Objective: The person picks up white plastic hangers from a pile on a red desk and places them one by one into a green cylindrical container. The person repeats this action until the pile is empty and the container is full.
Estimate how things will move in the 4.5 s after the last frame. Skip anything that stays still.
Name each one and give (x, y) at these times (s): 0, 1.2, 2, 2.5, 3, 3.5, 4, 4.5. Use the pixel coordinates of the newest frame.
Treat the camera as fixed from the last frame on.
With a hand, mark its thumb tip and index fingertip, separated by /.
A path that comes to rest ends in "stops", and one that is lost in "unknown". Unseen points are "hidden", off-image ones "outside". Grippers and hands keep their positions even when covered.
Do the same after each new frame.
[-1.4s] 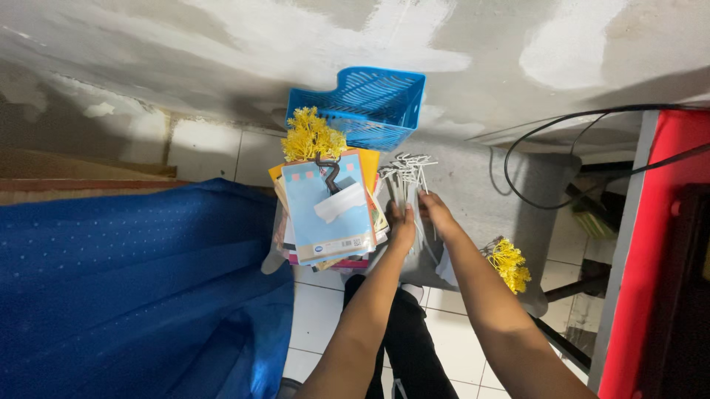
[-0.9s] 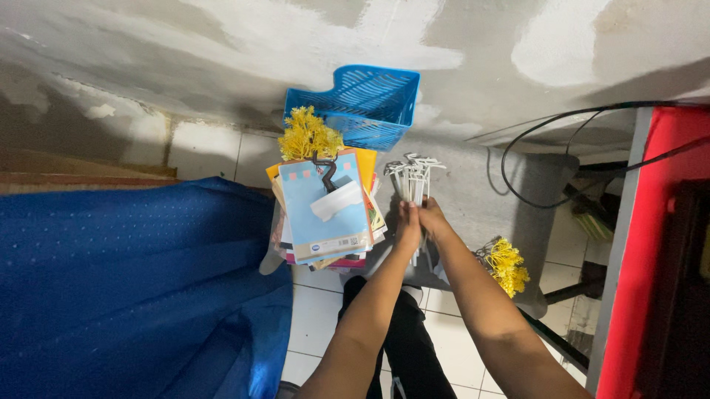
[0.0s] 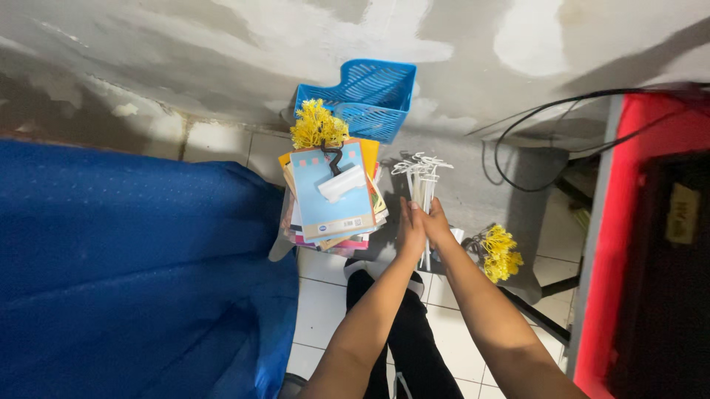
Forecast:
bundle of white hangers and sticks: (422, 194) (533, 368) outside outside outside outside outside outside
left hand: (414, 204)/(401, 197) (490, 354)/(469, 313) outside/(678, 381) outside outside outside outside outside
right hand: (414, 205)/(418, 199) outside/(529, 382) outside outside outside outside outside outside

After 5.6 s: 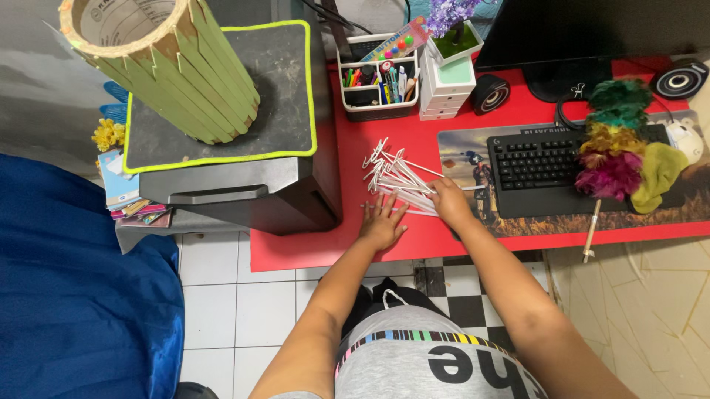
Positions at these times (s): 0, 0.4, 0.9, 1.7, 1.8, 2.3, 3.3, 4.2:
white hanger hook: hidden (418, 164) (423, 155) (416, 195) (408, 202) (336, 207) outside outside
left hand: (405, 228)/(406, 204) (399, 230)/(401, 207) (402, 222)/(405, 208) (411, 211)/(414, 202) (404, 220)/(408, 210) (319, 258)/(322, 232) (191, 122)/(27, 59) (188, 121)/(29, 61)
right hand: (429, 195)/(429, 185) (430, 188)/(431, 183) (439, 183)/(436, 178) (412, 209)/(420, 177) (409, 214)/(418, 181) (346, 236)/(347, 190) outside outside

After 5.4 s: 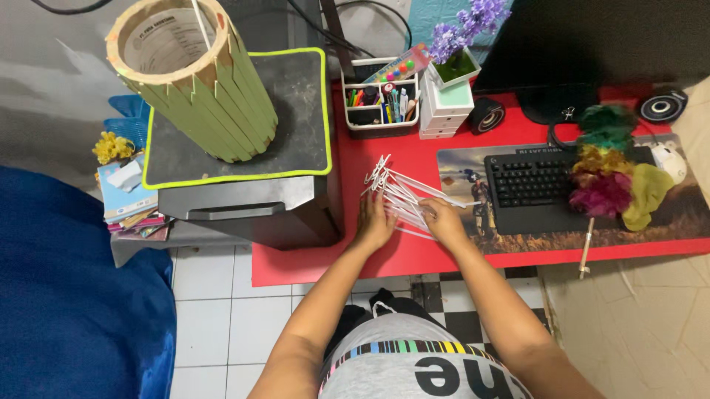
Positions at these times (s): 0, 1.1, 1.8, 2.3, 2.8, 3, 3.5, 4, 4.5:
white hanger hook: hidden (405, 208) (404, 206) (399, 204) (399, 189) (404, 194) (390, 215) (384, 130) (73, 1)
left hand: (395, 214)/(379, 189) (399, 210)/(396, 190) (408, 213)/(403, 197) (399, 199)/(402, 190) (404, 201)/(404, 191) (403, 204)/(406, 196) (387, 249)/(389, 235) (183, 223)/(145, 195) (223, 141)/(34, 66)
right hand: (425, 214)/(421, 203) (415, 212)/(411, 208) (413, 213)/(410, 208) (410, 213)/(409, 208) (421, 203)/(424, 186) (409, 215)/(414, 181) (399, 239)/(394, 202) (451, 334)/(459, 151) outside

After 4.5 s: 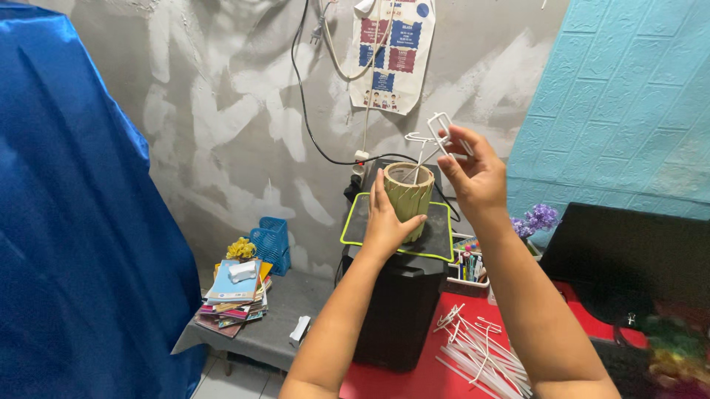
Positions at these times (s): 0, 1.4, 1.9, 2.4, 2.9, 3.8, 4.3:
white hanger hook: (433, 153) (390, 148) stops
white hanger hook: (487, 342) (487, 342) (487, 342) (487, 342) (490, 349) (502, 313) (500, 295)
left hand: (424, 219)/(374, 169) (451, 249)/(421, 211) (516, 315)/(512, 281) (487, 354)/(476, 329) (478, 373)/(472, 356) (493, 325)/(500, 316) (489, 332)/(500, 312)
right hand: (440, 158)/(451, 128) (487, 245)/(474, 216) (526, 323)/(517, 299) (501, 361)/(502, 348) (484, 373)/(480, 365) (511, 305)/(509, 291) (508, 288)/(506, 275)

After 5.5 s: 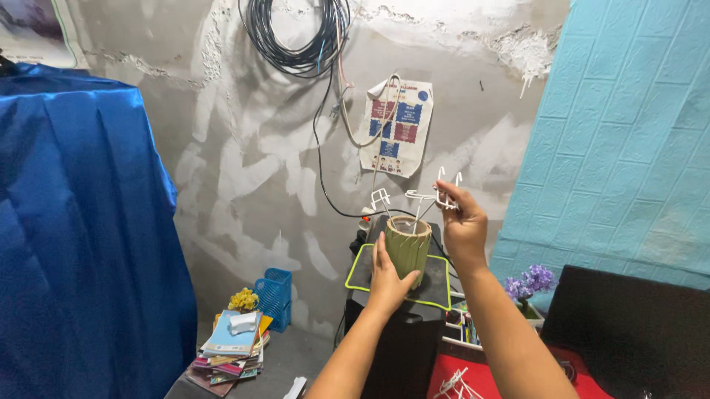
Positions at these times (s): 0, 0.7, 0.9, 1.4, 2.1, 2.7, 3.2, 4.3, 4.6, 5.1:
white hanger hook: (438, 199) (416, 215) (416, 214) (433, 215) stops
white hanger hook: hidden hidden hidden hidden hidden hidden outside (501, 377) (497, 363) (472, 301)
left hand: (418, 273)/(378, 232) (413, 276)/(376, 235) (413, 275)/(377, 235) (418, 272)/(374, 236) (505, 354)/(496, 316) outside outside (499, 398)/(502, 392) (494, 393)/(492, 382) (463, 325)/(464, 311)
right hand: (441, 200)/(439, 183) (419, 220)/(419, 199) (422, 217)/(423, 203) (435, 239)/(443, 215) (502, 350)/(508, 323) outside outside (508, 397)/(510, 367) (507, 390)/(502, 370) (491, 321)/(482, 305)

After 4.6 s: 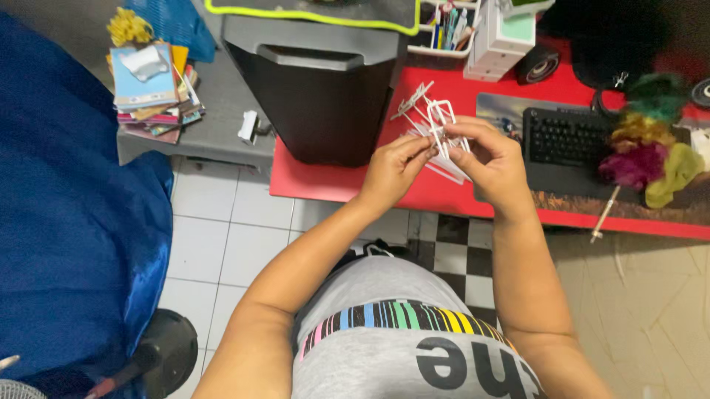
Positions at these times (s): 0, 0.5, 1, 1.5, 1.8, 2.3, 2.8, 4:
white hanger hook: (440, 127) (382, 60) hidden hidden outside outside outside hidden
left hand: (434, 153)/(435, 140) (380, 96)/(382, 68) outside outside outside outside outside (433, 160)/(421, 128)
right hand: (449, 153)/(448, 127) (429, 85)/(414, 55) unknown

